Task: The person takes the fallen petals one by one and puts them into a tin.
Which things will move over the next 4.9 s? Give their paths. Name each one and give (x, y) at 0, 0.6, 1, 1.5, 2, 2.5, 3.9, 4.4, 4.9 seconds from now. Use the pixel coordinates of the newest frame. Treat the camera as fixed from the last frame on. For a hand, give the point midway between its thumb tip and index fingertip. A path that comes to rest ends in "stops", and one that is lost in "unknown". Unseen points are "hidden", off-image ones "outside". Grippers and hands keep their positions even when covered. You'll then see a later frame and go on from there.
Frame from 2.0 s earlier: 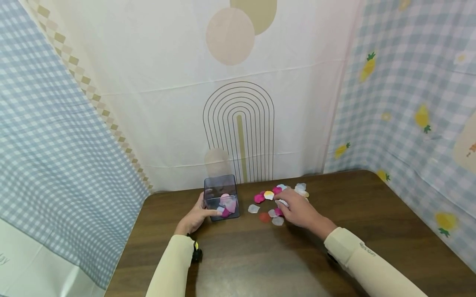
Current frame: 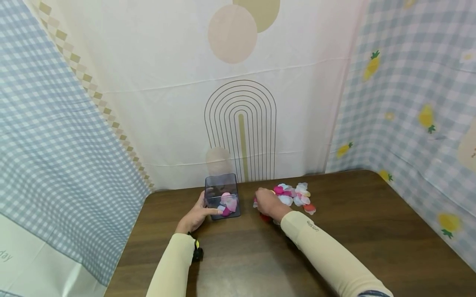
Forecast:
white petal: (255, 205) hidden hidden hidden (254, 199) (244, 192) (226, 187) (226, 193) (225, 194)
magenta petal: hidden hidden hidden hidden hidden (240, 188) (224, 185) (225, 189) (229, 203)
right hand: (261, 204) (260, 204) (259, 203) (260, 203) (258, 200) (247, 191) (229, 187) stops

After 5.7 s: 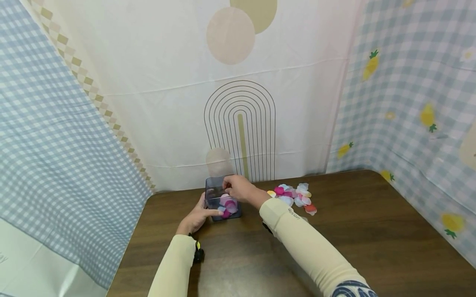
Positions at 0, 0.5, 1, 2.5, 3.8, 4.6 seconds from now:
right hand: (227, 190) (227, 190) (232, 182) (282, 212) (280, 214) (275, 202)

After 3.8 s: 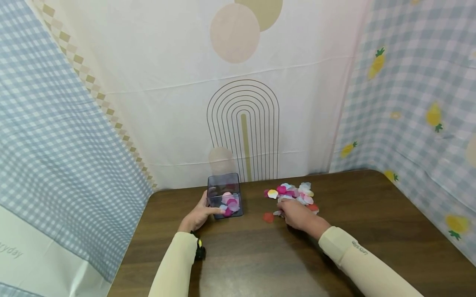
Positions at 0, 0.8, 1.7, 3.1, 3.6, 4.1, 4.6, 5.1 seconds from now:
small bunch of pale pink and magenta petals: (278, 213) (281, 210) (260, 205) (221, 187) (220, 191) stops
right hand: (283, 214) (278, 202) (263, 204) (225, 187) stops

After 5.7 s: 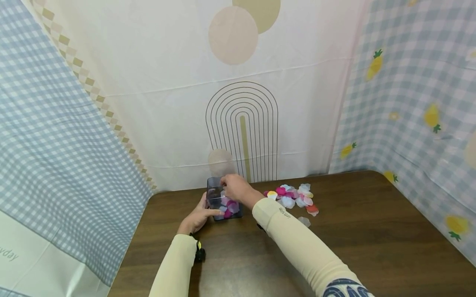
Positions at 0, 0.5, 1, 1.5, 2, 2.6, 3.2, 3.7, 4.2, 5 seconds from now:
right hand: (224, 187) (224, 185) (252, 181) (289, 200) (288, 210) (277, 221) (267, 217) (270, 216) (273, 218) (267, 213)

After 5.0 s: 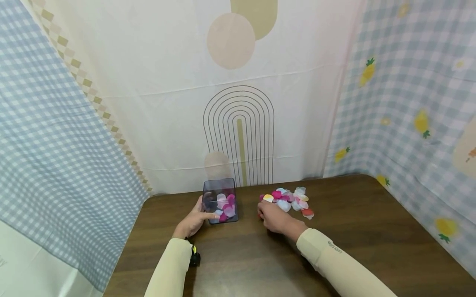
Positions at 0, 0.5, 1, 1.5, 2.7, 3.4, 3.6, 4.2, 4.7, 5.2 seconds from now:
red petal: (260, 215) (232, 198) (226, 193) (220, 186) (214, 193) (213, 193) (213, 193) (219, 212) stops
right hand: (263, 216) (235, 200) (227, 193) (221, 187) (218, 193) (217, 193) stops

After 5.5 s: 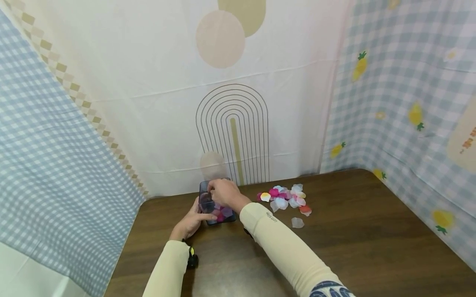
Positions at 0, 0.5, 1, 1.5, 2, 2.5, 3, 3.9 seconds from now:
pale blue-white petal: (280, 204) (280, 204) (280, 204) (280, 204) (277, 205) (279, 202) (280, 200) (260, 194)
right hand: (212, 191) (222, 184) (271, 192) (283, 198) (278, 203) (282, 205) (282, 203) (266, 197)

